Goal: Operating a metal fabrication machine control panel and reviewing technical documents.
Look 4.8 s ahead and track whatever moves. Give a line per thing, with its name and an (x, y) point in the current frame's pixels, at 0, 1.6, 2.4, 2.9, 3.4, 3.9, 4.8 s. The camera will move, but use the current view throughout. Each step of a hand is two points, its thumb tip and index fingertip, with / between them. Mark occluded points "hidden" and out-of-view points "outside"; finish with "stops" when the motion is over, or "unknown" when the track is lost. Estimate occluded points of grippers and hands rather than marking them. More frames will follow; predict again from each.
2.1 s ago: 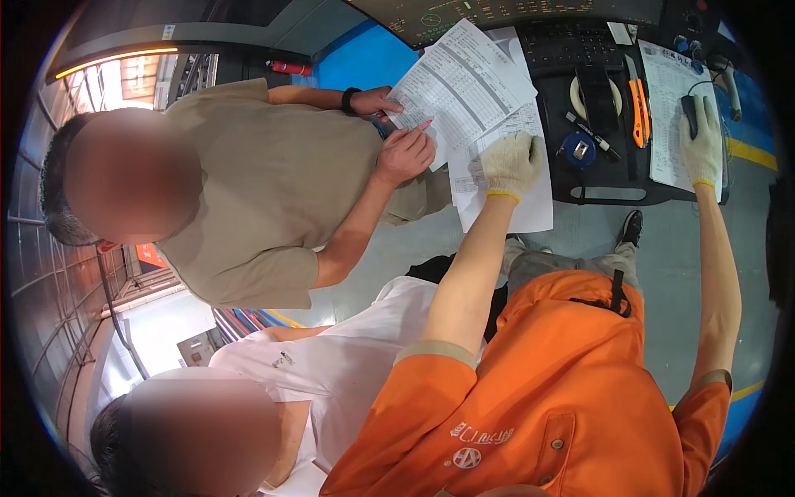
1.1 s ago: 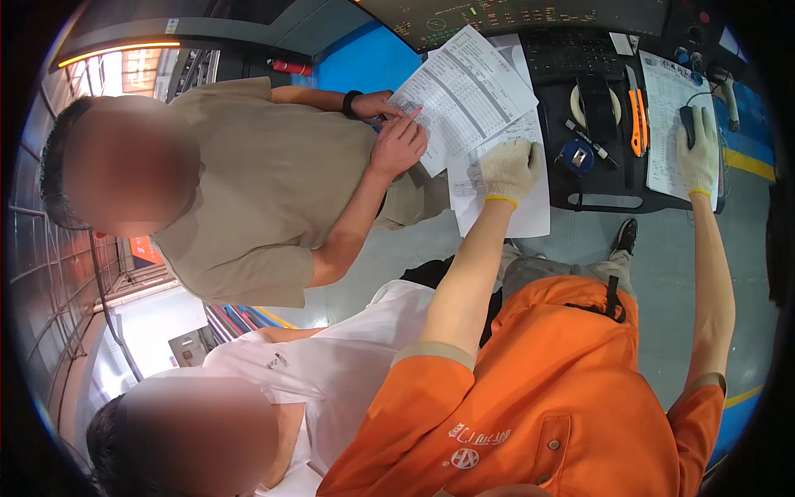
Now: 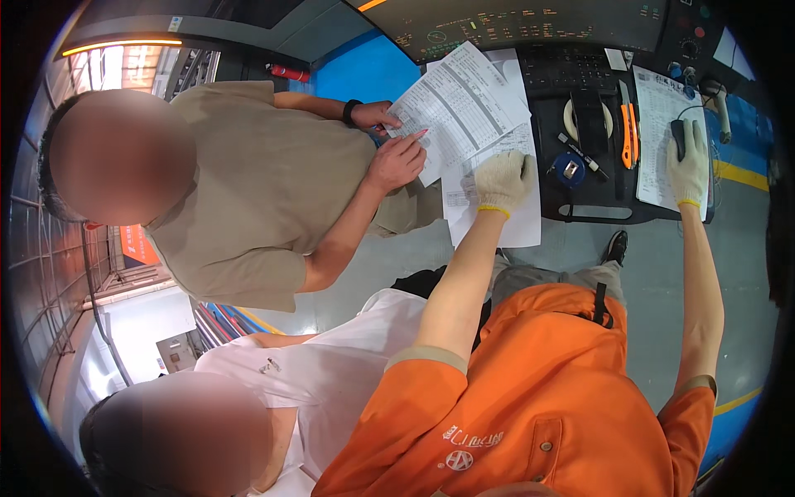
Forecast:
right hand: (675, 141)/(686, 119) (676, 141)/(688, 122) (685, 142)/(689, 138) stops

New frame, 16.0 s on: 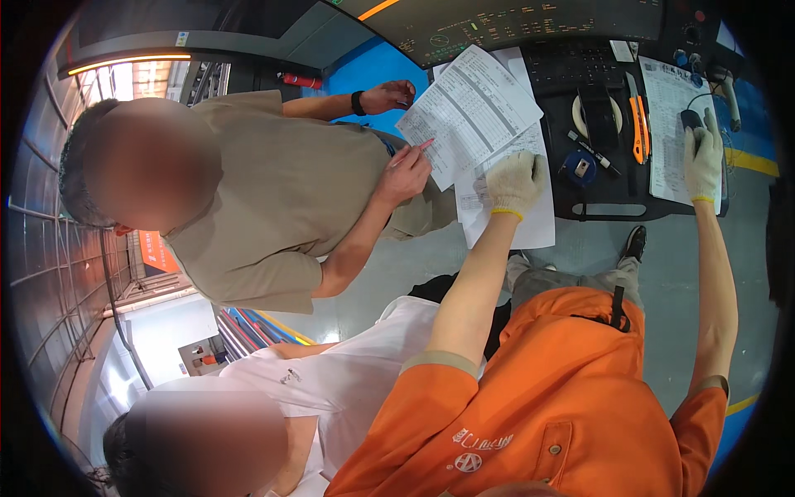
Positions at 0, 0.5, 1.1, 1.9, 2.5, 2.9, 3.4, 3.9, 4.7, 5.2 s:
right hand: (690, 131)/(695, 132) (690, 131)/(694, 129) (693, 130)/(696, 124) (693, 130)/(697, 121) (689, 129)/(694, 125) (690, 128)/(695, 120) (687, 129)/(700, 109) (689, 131)/(699, 111) unknown

